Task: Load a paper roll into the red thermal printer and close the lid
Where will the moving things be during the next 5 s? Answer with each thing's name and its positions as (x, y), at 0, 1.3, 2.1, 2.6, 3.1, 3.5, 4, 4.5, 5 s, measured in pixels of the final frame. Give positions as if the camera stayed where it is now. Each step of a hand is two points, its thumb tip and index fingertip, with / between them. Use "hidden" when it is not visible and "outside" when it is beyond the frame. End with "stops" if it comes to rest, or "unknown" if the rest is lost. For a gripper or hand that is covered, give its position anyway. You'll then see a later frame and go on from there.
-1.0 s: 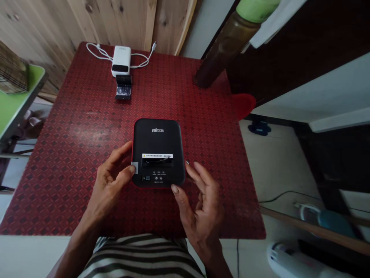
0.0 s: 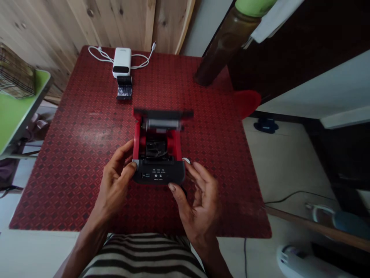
black paper roll with white ends: (156, 148) (156, 143) (188, 137) stops
black paper roll with white ends: (186, 162) (186, 162) (186, 162) (186, 164) (167, 149) (153, 142) (151, 144) (156, 146) (156, 146)
left hand: (138, 158)/(136, 140) (136, 160)/(135, 142) (136, 160)/(135, 140) (137, 159)/(136, 140) (137, 160)/(136, 142) (135, 160)/(136, 142) (136, 160)/(136, 141) (131, 116)/(135, 105) (141, 149)/(132, 132)
right hand: (171, 182)/(191, 162) (165, 146)/(154, 146) (182, 143)/(185, 134) (184, 169)/(180, 159) (174, 155)/(165, 146) (159, 142)/(152, 145) (163, 151)/(148, 157) (167, 161)/(161, 173) (169, 169)/(165, 172)

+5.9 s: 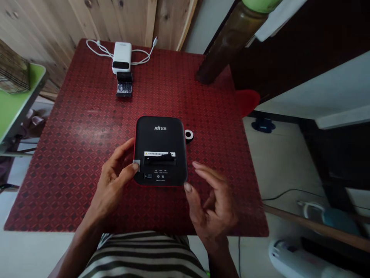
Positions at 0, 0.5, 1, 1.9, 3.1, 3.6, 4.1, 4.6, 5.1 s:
black paper roll with white ends: (188, 136) (188, 136) (188, 136) (188, 136) (188, 136) (188, 136) (194, 139) (167, 144) (156, 141)
black paper roll with white ends: (157, 146) (157, 146) (157, 146) (153, 140) (204, 171) (192, 165) stops
right hand: (184, 183)/(191, 170) (171, 183)/(179, 165) (171, 184)/(179, 166) (155, 142)/(149, 142) (200, 176)/(197, 164) (198, 175)/(194, 154) (188, 142)/(189, 135) (176, 151)/(166, 144) (162, 140)/(153, 141)

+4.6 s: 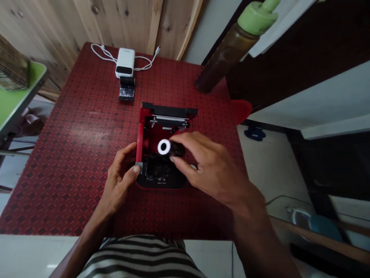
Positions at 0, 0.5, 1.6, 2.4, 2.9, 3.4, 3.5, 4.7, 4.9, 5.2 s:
black paper roll with white ends: (170, 148) (157, 144) hidden hidden hidden hidden hidden (153, 145) (154, 142) (178, 144)
left hand: (141, 162)/(139, 144) (140, 163)/(138, 145) (142, 124)/(144, 128) (146, 152)/(141, 135) (142, 163)/(139, 143) stops
right hand: (177, 154)/(168, 148) (163, 143)/(154, 144) (172, 174)/(162, 172) (166, 174)/(160, 168) (172, 189)/(194, 166) (169, 187)/(191, 166) (169, 188)/(192, 166) (158, 138)/(148, 137) (158, 143)/(151, 142) (181, 145)/(172, 143)

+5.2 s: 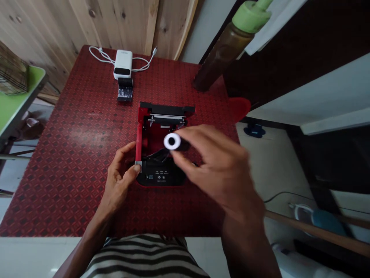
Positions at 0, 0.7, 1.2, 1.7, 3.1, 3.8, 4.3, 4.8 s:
black paper roll with white ends: (176, 142) (189, 130) (183, 124) stops
black paper roll with white ends: (192, 166) (192, 166) (193, 169) (208, 161) (154, 146) hidden hidden hidden
left hand: (140, 162)/(137, 144) (138, 162)/(135, 143) (138, 162)/(135, 143) (139, 161)/(137, 144) (135, 154)/(134, 142) (145, 143)/(140, 127) (145, 150)/(140, 131) (141, 160)/(138, 140)
right hand: (179, 143)/(171, 141) (179, 132)/(187, 129) (196, 170)/(189, 161) (199, 162)/(189, 149) (159, 152)/(157, 163) (169, 168)/(163, 166) (166, 170)/(160, 165) (179, 182)/(193, 161)

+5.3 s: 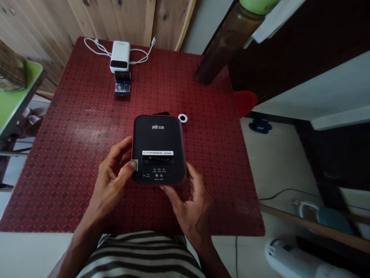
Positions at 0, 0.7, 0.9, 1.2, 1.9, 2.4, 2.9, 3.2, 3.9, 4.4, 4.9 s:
black paper roll with white ends: (182, 119) (182, 119) (182, 119) (182, 119) (182, 119) (182, 119) (182, 119) (184, 120) (219, 144) (170, 149) (154, 142)
black paper roll with white ends: hidden (155, 147) (155, 147) (152, 144) (172, 146) (186, 161) stops
right hand: (163, 181)/(181, 161) (165, 182)/(182, 161) (183, 172)/(185, 156) (155, 144)/(150, 150) (175, 151)/(169, 146) (181, 164)/(178, 154) (197, 159)/(185, 147) (181, 129)/(183, 119) (206, 158)/(206, 138) (162, 160)/(168, 144) (160, 147)/(149, 140)

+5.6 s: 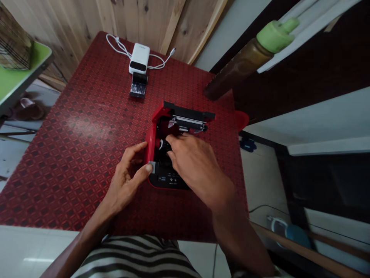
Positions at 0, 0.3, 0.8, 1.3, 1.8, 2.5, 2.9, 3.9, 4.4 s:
black paper roll with white ends: (165, 145) (165, 144) (169, 146) (176, 149) hidden hidden hidden hidden hidden
left hand: (154, 162)/(150, 144) (153, 162)/(149, 145) (155, 162)/(150, 145) (170, 106)/(167, 103) (164, 152)/(156, 130) (161, 152)/(155, 131) (159, 149)/(156, 128) (157, 161)/(156, 132) (157, 161)/(156, 132)
right hand: (174, 149)/(165, 148) (170, 145)/(161, 147) (172, 156)/(167, 167) (184, 171)/(171, 170) (185, 172)/(175, 171) (180, 185)/(203, 159) (175, 180)/(210, 154) unknown

